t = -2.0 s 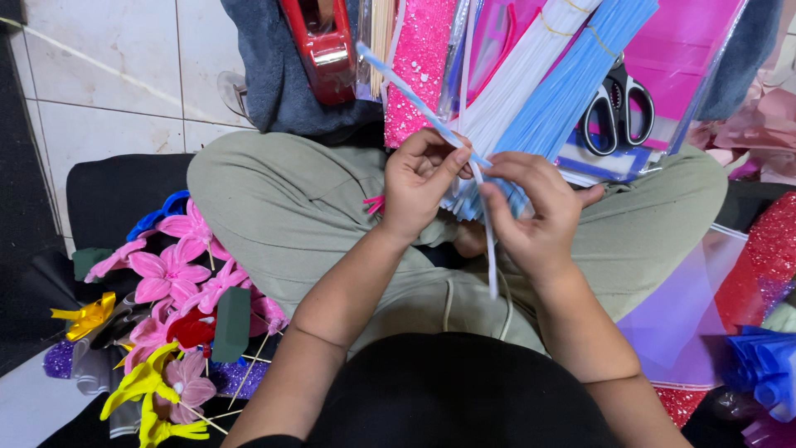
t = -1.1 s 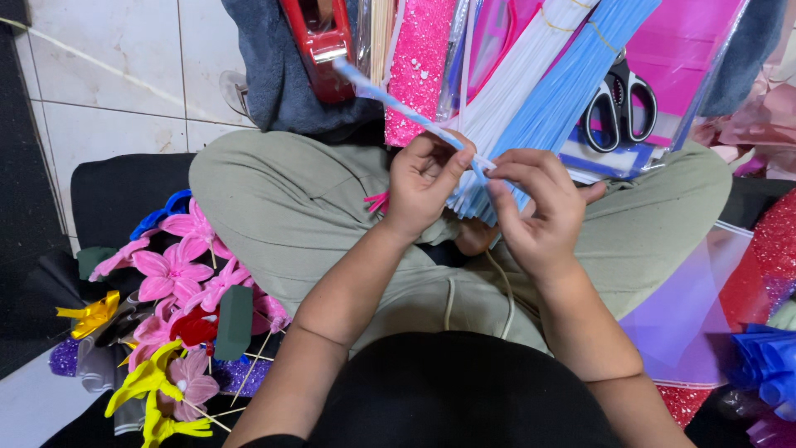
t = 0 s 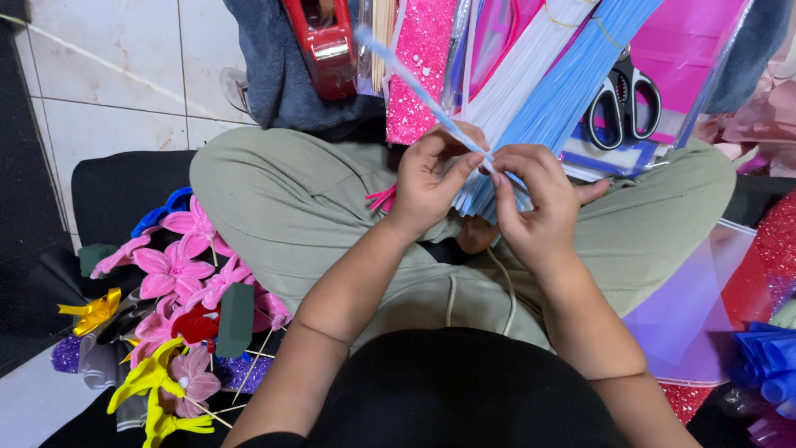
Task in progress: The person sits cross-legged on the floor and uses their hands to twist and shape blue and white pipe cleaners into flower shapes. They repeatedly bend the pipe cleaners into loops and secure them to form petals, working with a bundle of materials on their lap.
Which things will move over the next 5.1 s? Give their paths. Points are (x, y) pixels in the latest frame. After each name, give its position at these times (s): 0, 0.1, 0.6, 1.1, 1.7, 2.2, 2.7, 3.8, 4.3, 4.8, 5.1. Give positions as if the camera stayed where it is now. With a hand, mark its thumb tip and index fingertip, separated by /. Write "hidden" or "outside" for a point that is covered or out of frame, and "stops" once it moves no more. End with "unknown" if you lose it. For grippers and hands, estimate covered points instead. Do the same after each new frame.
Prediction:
twisted blue and white pipe cleaners: (442, 117) (435, 119) (434, 119) (447, 106) (441, 96) (416, 110) (414, 117) (438, 99) (422, 99) (427, 101) (403, 99)
left hand: (482, 153)/(482, 147) (483, 150)/(484, 148) (470, 150)/(466, 139) (482, 155)/(478, 144) (488, 158)/(488, 147) (471, 146)/(470, 134) (466, 143)/(466, 135) (480, 153)/(478, 146) (476, 152)/(473, 142) (484, 161)/(482, 149) (481, 157)/(477, 145)
right hand: (493, 168)/(491, 169) (497, 165)/(490, 166) (474, 200)/(481, 175) (481, 180)/(488, 168) (492, 170)/(489, 169) (494, 173)/(491, 172) (495, 178)/(491, 169) (501, 172)/(489, 171) (480, 191)/(484, 176) (507, 171)/(500, 172) (493, 180)/(496, 169)

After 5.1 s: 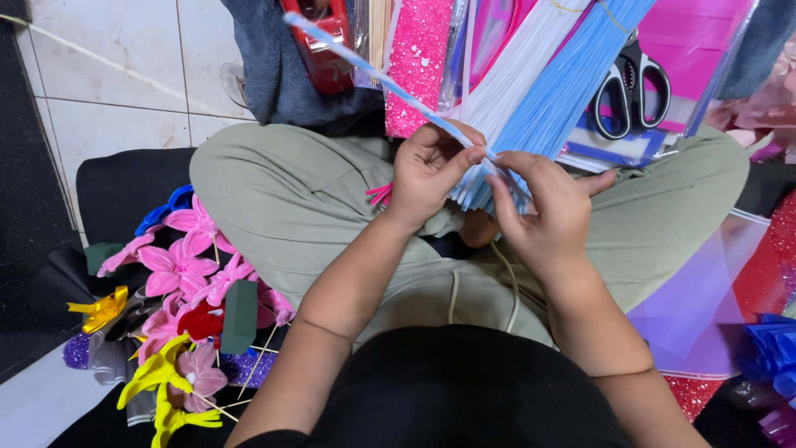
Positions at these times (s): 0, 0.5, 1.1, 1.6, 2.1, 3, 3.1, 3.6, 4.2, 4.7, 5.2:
twisted blue and white pipe cleaners: (400, 92) (414, 88) (379, 109) (374, 115) (421, 86) (390, 94) (397, 84) (393, 86) (376, 99) (371, 83) (401, 84)
right hand: (494, 173)/(497, 162) (500, 171)/(487, 172) (496, 169)/(490, 166) (488, 181)/(491, 166) (516, 163)/(509, 155) (509, 162)/(502, 158) (507, 164)/(507, 154) (490, 175)/(495, 165) (506, 169)/(498, 165) (511, 175)/(486, 175) (493, 168)/(497, 166)

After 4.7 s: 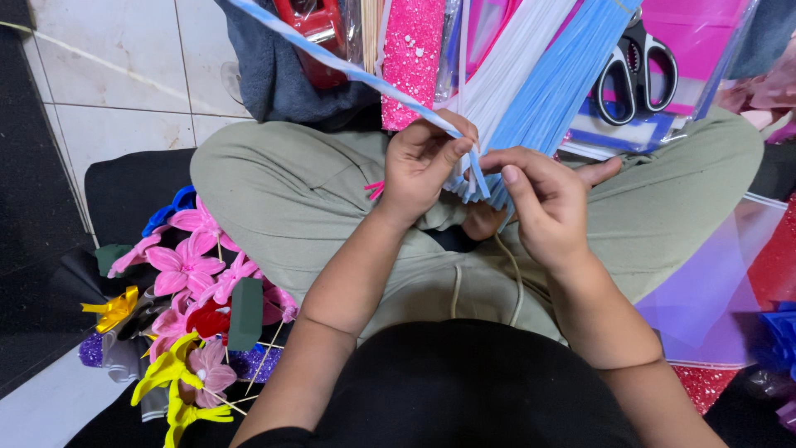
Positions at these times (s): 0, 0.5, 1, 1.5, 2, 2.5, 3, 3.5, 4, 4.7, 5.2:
twisted blue and white pipe cleaners: (361, 75) (392, 75) (345, 78) (369, 94) (345, 103) (354, 115) (341, 113) (361, 92) (352, 97) (366, 98) (365, 106)
left hand: (467, 139)/(471, 134) (470, 137)/(468, 134) (465, 132)/(464, 132) (490, 168)/(487, 158) (478, 148)/(480, 158) (474, 153)/(473, 160) (475, 152)/(474, 164) (466, 143)/(464, 156) (475, 151)/(472, 159) (468, 145)/(464, 155) (471, 153)/(467, 156)
right hand: (508, 165)/(482, 165) (489, 158)/(493, 155) (486, 163)/(481, 162) (495, 168)/(492, 165) (494, 163)/(490, 157) (492, 176)/(516, 158) (501, 165)/(494, 167) (484, 180)/(494, 161) (496, 176)/(494, 177) (486, 173)/(485, 174) (467, 204)/(478, 159)

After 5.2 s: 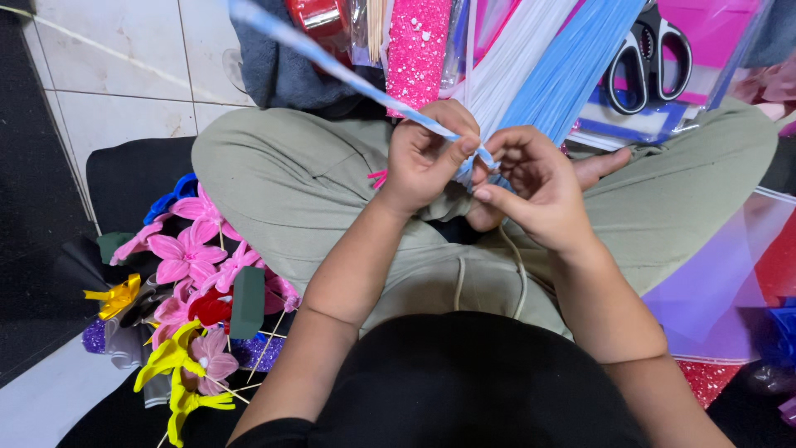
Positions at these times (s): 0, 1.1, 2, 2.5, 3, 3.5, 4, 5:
twisted blue and white pipe cleaners: (369, 91) (456, 177) (469, 199) (426, 179) (411, 166) (415, 181) (409, 178) (432, 154)
left hand: (478, 140)/(474, 144) (450, 121)/(504, 106) (439, 130)/(451, 183) (363, 109)/(385, 159) (364, 82)/(378, 123) (387, 86)/(390, 113) (380, 82)/(396, 112) (421, 120)/(448, 154)
right hand: (472, 193)/(484, 147) (463, 142)/(468, 132) (461, 183)/(455, 183) (446, 198)/(438, 216) (439, 212)/(451, 238) (427, 203)/(413, 192) (416, 195)/(398, 187) (431, 157)/(450, 174)

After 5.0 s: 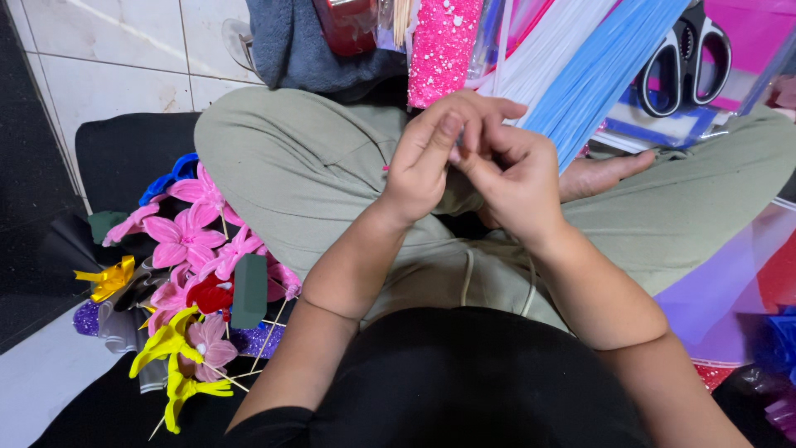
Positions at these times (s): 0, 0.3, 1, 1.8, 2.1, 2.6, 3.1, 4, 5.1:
twisted blue and white pipe cleaners: (458, 149) (451, 157) (465, 158) (480, 158) (477, 169) (475, 178) (461, 170) (439, 156) (392, 128)
light blue pipe cleaner: hidden hidden hidden (600, 182) (622, 193) (628, 190) (623, 188) (550, 159) (434, 193)
left hand: (455, 115)/(479, 152) (432, 95)/(450, 138) (542, 151)/(532, 182) (475, 100)/(487, 138) (480, 115)/(485, 158) (486, 132)/(488, 174) (515, 163)/(555, 156) (417, 103)/(444, 135) (358, 75)/(375, 100)
right hand: (453, 151)/(471, 170) (468, 189)/(468, 163) (599, 93)/(600, 101) (632, 186)/(623, 190) (614, 186)/(598, 185) (615, 182)/(608, 183) (550, 179)/(541, 184) (541, 149)/(539, 159) (449, 229)/(449, 231)

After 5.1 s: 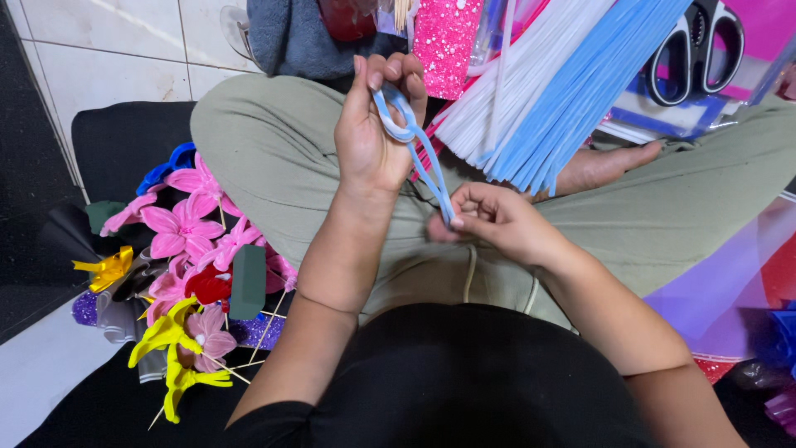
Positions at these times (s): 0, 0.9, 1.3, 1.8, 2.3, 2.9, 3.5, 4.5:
twisted blue and white pipe cleaners: (393, 117) (407, 108) (461, 132) (492, 151) (492, 165) (478, 155) (497, 171) (519, 156)
light blue pipe cleaner: (435, 184) (454, 197) (472, 227) (625, 145) (620, 152) (578, 221) (524, 188) (539, 118)
left hand: (359, 61)/(376, 88) (380, 52)/(407, 57) (443, 90)/(469, 80) (509, 158)/(509, 133) (511, 169)/(508, 157) (511, 157)/(507, 158) (514, 184)/(517, 180) (511, 166)/(520, 152)
right hand: (450, 221)/(451, 223) (498, 205)/(471, 191) (490, 185)/(469, 171) (524, 143)/(524, 150) (531, 151)/(530, 156) (505, 161)/(509, 154) (537, 169)/(525, 176) (534, 134)/(535, 157)

